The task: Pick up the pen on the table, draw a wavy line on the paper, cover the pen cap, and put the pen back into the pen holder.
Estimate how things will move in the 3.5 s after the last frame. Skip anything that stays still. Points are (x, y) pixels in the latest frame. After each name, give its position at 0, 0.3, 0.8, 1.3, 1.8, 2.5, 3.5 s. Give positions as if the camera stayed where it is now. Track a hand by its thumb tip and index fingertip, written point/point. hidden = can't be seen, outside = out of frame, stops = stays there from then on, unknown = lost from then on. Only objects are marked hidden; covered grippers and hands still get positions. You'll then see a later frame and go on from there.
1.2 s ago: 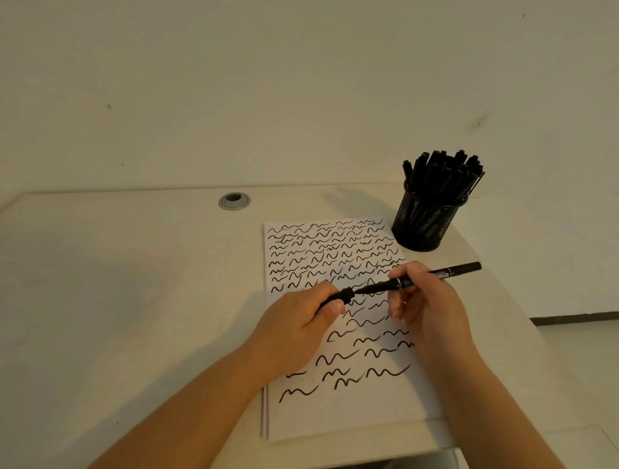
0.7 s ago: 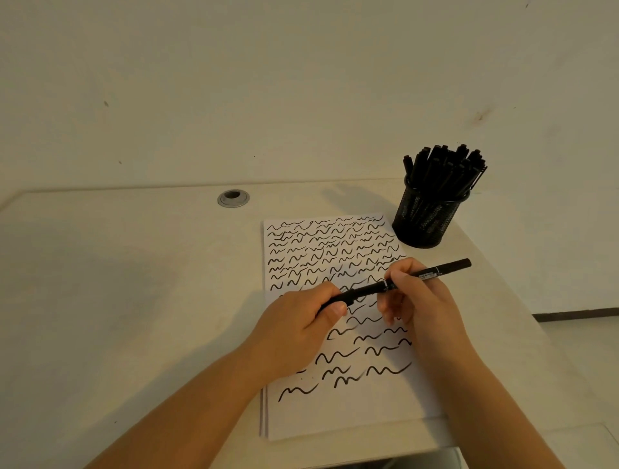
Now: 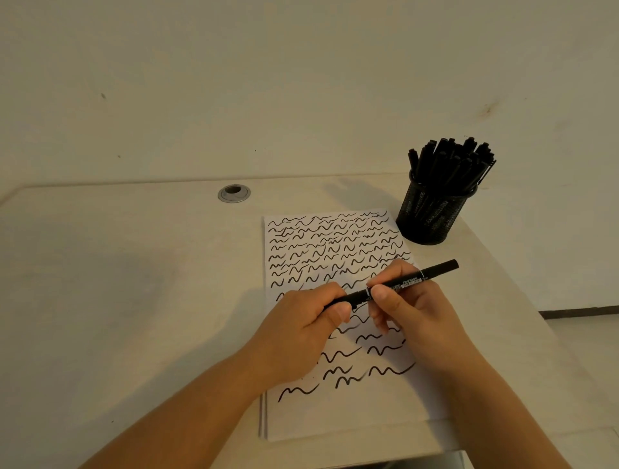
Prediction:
black marker pen: (397, 284) (398, 284) (379, 266) (374, 270) (451, 223) (549, 145) (486, 169)
black pen cap: (348, 300) (349, 300) (342, 290) (338, 291) (468, 219) (592, 123) (501, 159)
left hand: (349, 302)/(350, 322) (351, 303)/(351, 327) (349, 291)/(350, 316) (346, 292)/(342, 322) (391, 278)/(393, 261) (467, 217)/(419, 158) (470, 207)/(423, 164)
right hand: (373, 288)/(366, 289) (365, 286)/(365, 288) (368, 273)/(375, 296) (359, 283)/(358, 268) (432, 223)/(433, 220) (539, 131)/(531, 141) (475, 170)/(497, 141)

